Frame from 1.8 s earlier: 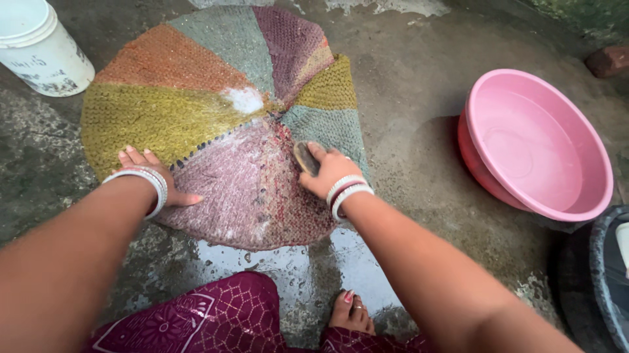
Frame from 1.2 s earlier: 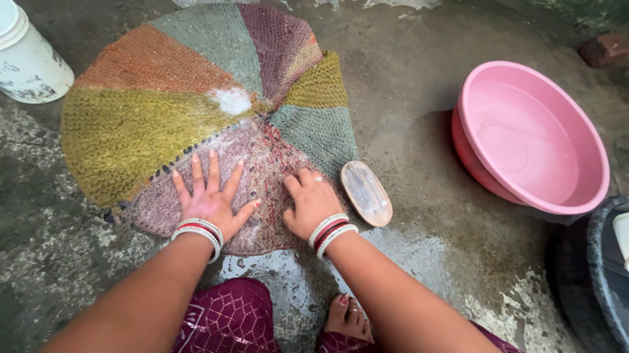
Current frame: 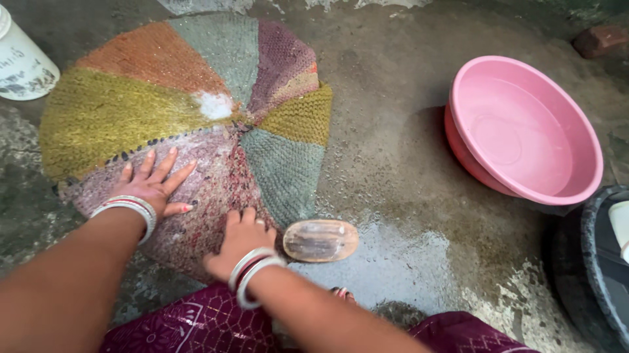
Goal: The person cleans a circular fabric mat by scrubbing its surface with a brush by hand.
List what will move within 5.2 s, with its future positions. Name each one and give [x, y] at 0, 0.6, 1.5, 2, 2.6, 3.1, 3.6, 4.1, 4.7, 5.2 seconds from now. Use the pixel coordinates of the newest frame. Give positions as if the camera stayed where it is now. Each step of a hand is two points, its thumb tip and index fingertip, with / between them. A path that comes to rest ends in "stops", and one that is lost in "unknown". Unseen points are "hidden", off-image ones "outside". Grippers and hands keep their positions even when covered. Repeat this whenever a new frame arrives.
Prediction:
oval scrub brush: [320, 240] [320, 240] [303, 226] [224, 224] [195, 261] [178, 261] [180, 240] [194, 212] [191, 222] [215, 175]
left hand: [191, 208]/[195, 164] [194, 206]/[192, 168] [201, 206]/[197, 164] [160, 242]/[155, 178] [148, 254]/[168, 191] [146, 252]/[165, 193] stops
right hand: [207, 262]/[237, 218] [350, 241]/[345, 192] [317, 253]/[315, 204] [237, 258]/[241, 187] [217, 287]/[181, 249] [193, 281]/[169, 234] [192, 266]/[176, 216] [201, 237]/[189, 192] [198, 249]/[182, 201] [210, 198]/[211, 154]

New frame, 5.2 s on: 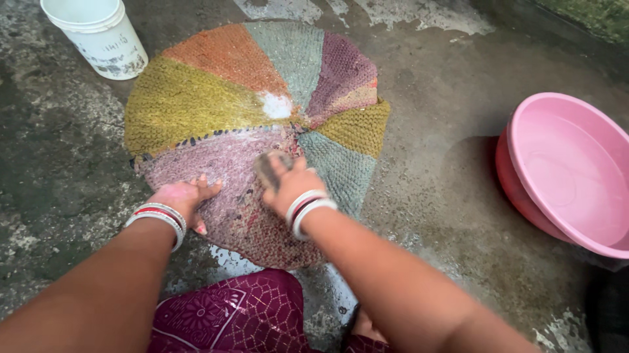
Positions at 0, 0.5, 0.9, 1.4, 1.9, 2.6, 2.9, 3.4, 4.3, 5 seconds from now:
oval scrub brush: [274, 173] [283, 170] [227, 231] [226, 247] [248, 216] [245, 244] [293, 172] [287, 184] [260, 223] [244, 256]
left hand: [198, 233]/[221, 183] [191, 224]/[222, 184] [191, 226]/[221, 185] [192, 214]/[221, 185] [201, 213]/[219, 182] [213, 226]/[220, 181] [214, 224]/[222, 182] [211, 215]/[214, 196] stops
right hand: [269, 193]/[274, 153] [272, 193]/[273, 151] [236, 257]/[223, 210] [236, 269]/[222, 217] [250, 240]/[243, 192] [257, 265]/[241, 216] [286, 191]/[292, 150] [285, 206]/[285, 164] [262, 250]/[256, 202] [256, 273]/[240, 227]

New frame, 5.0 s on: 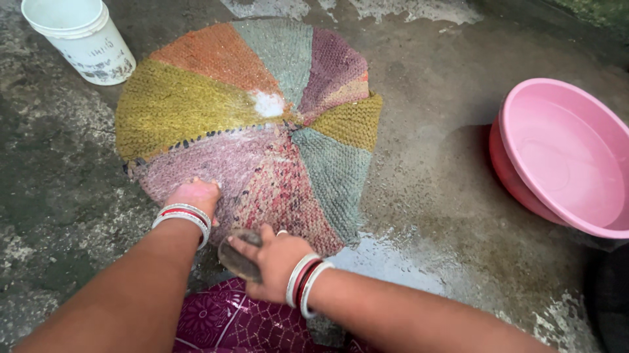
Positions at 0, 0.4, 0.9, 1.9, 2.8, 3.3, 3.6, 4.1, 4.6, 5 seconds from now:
oval scrub brush: [244, 255] [288, 180] [304, 169] [280, 217] [285, 193] [304, 169] [263, 251] [260, 241] [289, 202] [311, 177]
left hand: [210, 218]/[208, 192] [211, 219]/[211, 198] [211, 222]/[209, 198] [213, 220]/[209, 193] [209, 202]/[211, 190] [206, 195]/[209, 191] [205, 192]/[208, 192] [243, 209]/[219, 191] [253, 214]/[220, 183] [252, 216]/[220, 184]
right hand: [257, 271]/[239, 226] [282, 203]/[285, 159] [298, 190]/[303, 149] [284, 243]/[273, 194] [279, 215]/[282, 169] [297, 188]/[306, 146] [272, 282]/[257, 234] [262, 270]/[257, 216] [287, 223]/[288, 175] [305, 196]/[312, 153]

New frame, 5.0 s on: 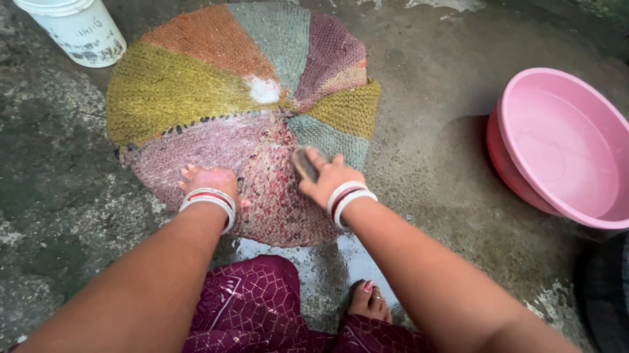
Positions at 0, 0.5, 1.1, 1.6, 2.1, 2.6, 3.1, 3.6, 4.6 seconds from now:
oval scrub brush: [308, 166] [295, 189] [293, 189] [277, 218] [270, 239] [266, 239] [280, 212] [314, 189] [321, 197]
right hand: [300, 184]/[308, 142] [295, 213]/[295, 168] [297, 209]/[299, 168] [275, 240]/[259, 191] [278, 270]/[262, 216] [271, 270]/[260, 212] [278, 234]/[285, 180] [311, 204]/[319, 163] [314, 216]/[322, 177]

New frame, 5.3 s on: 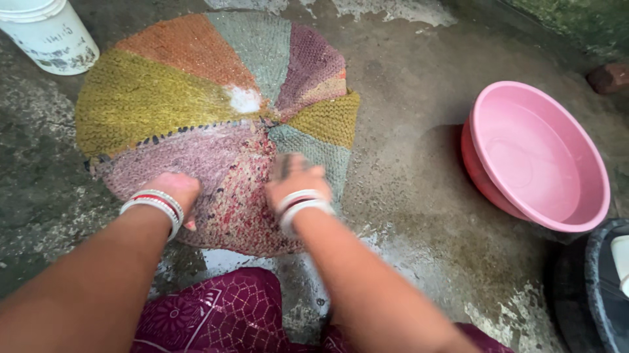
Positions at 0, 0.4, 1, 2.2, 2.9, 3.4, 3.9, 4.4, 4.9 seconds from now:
oval scrub brush: [287, 172] [283, 168] [271, 156] [262, 161] [260, 162] [275, 165] [257, 199] [242, 231] [245, 228]
right hand: [272, 181]/[297, 154] [277, 182]/[294, 148] [264, 178]/[274, 140] [251, 187]/[253, 142] [257, 176]/[268, 135] [274, 183]/[278, 141] [257, 218]/[252, 174] [248, 254]/[239, 201] [247, 254]/[245, 201]

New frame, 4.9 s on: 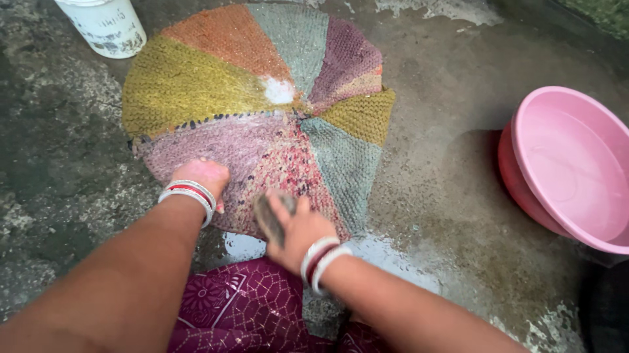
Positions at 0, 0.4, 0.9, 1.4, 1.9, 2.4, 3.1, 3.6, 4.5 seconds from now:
oval scrub brush: [274, 218] [314, 155] [317, 166] [297, 197] [308, 246] [307, 173] [402, 211] [401, 225] [401, 225]
left hand: [215, 209]/[214, 189] [215, 207]/[213, 188] [215, 205]/[212, 188] [214, 208]/[213, 188] [216, 209]/[214, 190] [213, 211]/[214, 188] [216, 212]/[214, 192] [295, 202]/[266, 145] [257, 210]/[249, 151]
right hand: [275, 243]/[275, 192] [305, 178]/[316, 131] [311, 190]/[313, 147] [301, 219]/[292, 172] [312, 273]/[299, 216] [296, 203]/[317, 152] [375, 219]/[420, 194] [317, 216]/[340, 180] [273, 232]/[311, 200]

